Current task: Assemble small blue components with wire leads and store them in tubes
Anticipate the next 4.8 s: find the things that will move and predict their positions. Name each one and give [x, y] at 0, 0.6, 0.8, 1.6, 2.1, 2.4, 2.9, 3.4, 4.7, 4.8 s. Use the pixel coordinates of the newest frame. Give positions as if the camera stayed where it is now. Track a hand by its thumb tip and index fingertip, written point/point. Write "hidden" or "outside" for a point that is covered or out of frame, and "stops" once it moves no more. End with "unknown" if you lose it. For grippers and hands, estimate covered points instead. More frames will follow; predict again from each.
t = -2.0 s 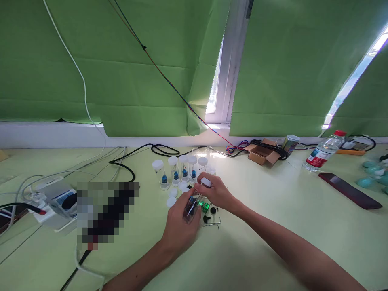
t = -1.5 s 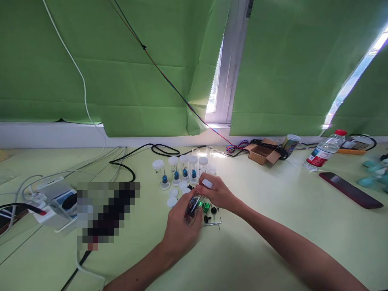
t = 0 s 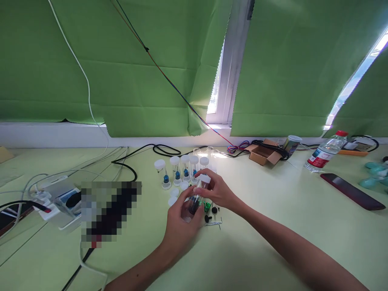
clear tube with white cap and dark component: [197, 200] [197, 199] [197, 200] [219, 168] [215, 170] [218, 168] [193, 201] hidden [240, 197] [240, 198]
left hand: [202, 204]/[196, 188] [201, 203]/[195, 189] [202, 204]/[196, 188] [204, 215]/[210, 211] [205, 216]/[210, 212] [203, 214]/[209, 210] [194, 199]/[194, 194] [195, 199]/[197, 214] [201, 225]/[199, 232] [201, 223]/[198, 232]
right hand: [194, 191]/[195, 179] [194, 187]/[197, 184] [194, 188]/[198, 183] [213, 166]/[219, 160] [210, 168]/[221, 169] [214, 164]/[227, 167] [198, 212]/[197, 205] [196, 220]/[213, 209] [214, 199]/[217, 200] [214, 201]/[216, 201]

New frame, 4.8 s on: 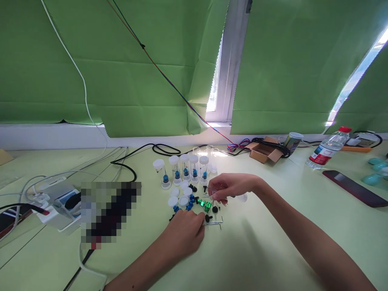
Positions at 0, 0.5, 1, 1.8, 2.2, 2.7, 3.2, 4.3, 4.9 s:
clear tube with white cap and dark component: [241, 197] [240, 197] [240, 197] [237, 199] [234, 201] [228, 206] [220, 214] hidden hidden
small white tube cap: hidden hidden hidden [191, 210] [187, 207] [185, 208] [182, 207] [188, 194] [185, 194]
left hand: [201, 223]/[199, 232] [203, 214]/[204, 222] [201, 202]/[201, 207] [205, 205]/[205, 209] [203, 199]/[199, 197] [197, 199]/[198, 200] [187, 199]/[194, 194] [189, 199]/[193, 191] [189, 197]/[190, 186]
right hand: [214, 201]/[217, 200] [213, 199]/[215, 199] [214, 206]/[212, 204] [216, 215]/[210, 208] [211, 215]/[206, 209] [204, 216]/[202, 209] [193, 216]/[193, 210] [192, 211]/[205, 208] [192, 203]/[199, 206]

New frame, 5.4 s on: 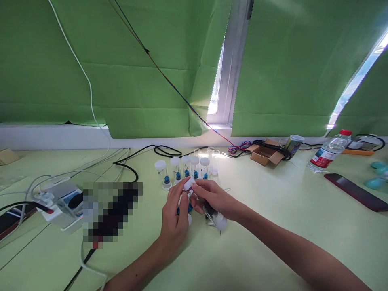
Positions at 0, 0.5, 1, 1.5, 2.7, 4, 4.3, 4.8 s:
clear tube with white cap and dark component: [212, 213] [212, 216] [211, 218] [210, 215] [217, 169] stops
left hand: [185, 195]/[190, 180] [186, 195]/[189, 182] [186, 195]/[189, 184] [192, 197]/[190, 181] [200, 213]/[208, 219] [212, 226]/[209, 238] [214, 228]/[209, 240] [223, 241]/[215, 254]
right hand: [192, 184]/[193, 197] [191, 186]/[192, 200] [190, 188]/[192, 203] [191, 185]/[194, 200] [214, 165]/[215, 163] [218, 176]/[221, 172] [230, 170]/[223, 173] [230, 170]/[225, 172]

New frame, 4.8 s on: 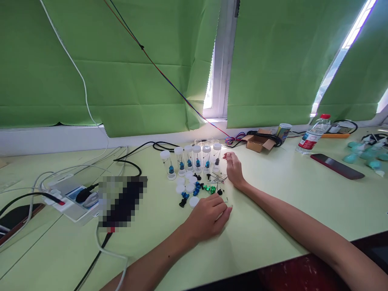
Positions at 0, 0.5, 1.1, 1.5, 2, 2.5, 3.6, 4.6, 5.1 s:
left hand: [229, 208]/[222, 220] [230, 211]/[222, 223] [198, 167]/[199, 172] [177, 151]/[179, 153] [209, 155]/[207, 167] [196, 181]/[194, 187] [203, 192]/[198, 195] [201, 184]/[199, 184] [197, 181]/[199, 179]
right hand: [229, 154]/[224, 157] [229, 154]/[224, 158] [223, 166]/[223, 174] [222, 165]/[222, 175] [219, 167]/[222, 177] [216, 169]/[215, 173] [211, 179]/[213, 183] [207, 186]/[204, 184] [212, 179]/[211, 182]

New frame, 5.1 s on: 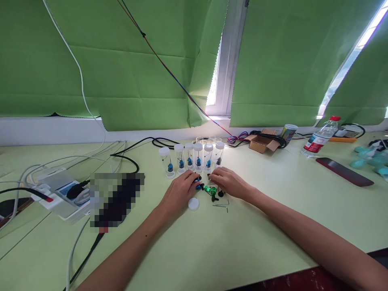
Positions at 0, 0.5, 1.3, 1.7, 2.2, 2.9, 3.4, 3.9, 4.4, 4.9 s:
right hand: [213, 180]/[212, 182] [213, 182]/[213, 185] [213, 183]/[215, 185] [213, 183]/[215, 186] [213, 181]/[216, 183] [223, 180]/[224, 182] [225, 187]/[228, 189] [228, 185]/[229, 185] [232, 184]/[235, 187] [235, 183]/[236, 187]

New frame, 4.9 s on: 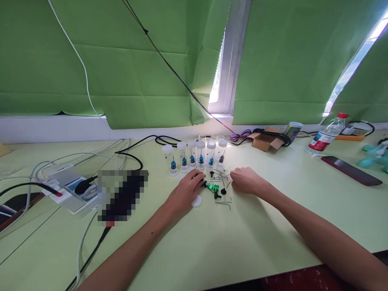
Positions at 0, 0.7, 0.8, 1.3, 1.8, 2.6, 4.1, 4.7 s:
small blue component: hidden [202, 177] [202, 177] [206, 180] stops
thin bent metal lead: [229, 184] [217, 168] [216, 167] [215, 167] [215, 167] [214, 170] stops
left hand: [202, 181]/[208, 179] [202, 180]/[208, 174] [202, 180]/[207, 175] [207, 183]/[210, 179] [207, 184]/[211, 179] [206, 184]/[212, 181] [210, 188]/[213, 180] [209, 187]/[213, 179]
right hand: [238, 181]/[238, 185] [226, 167]/[227, 172] [223, 168]/[224, 173] [222, 171]/[223, 176] [222, 171]/[222, 177] stops

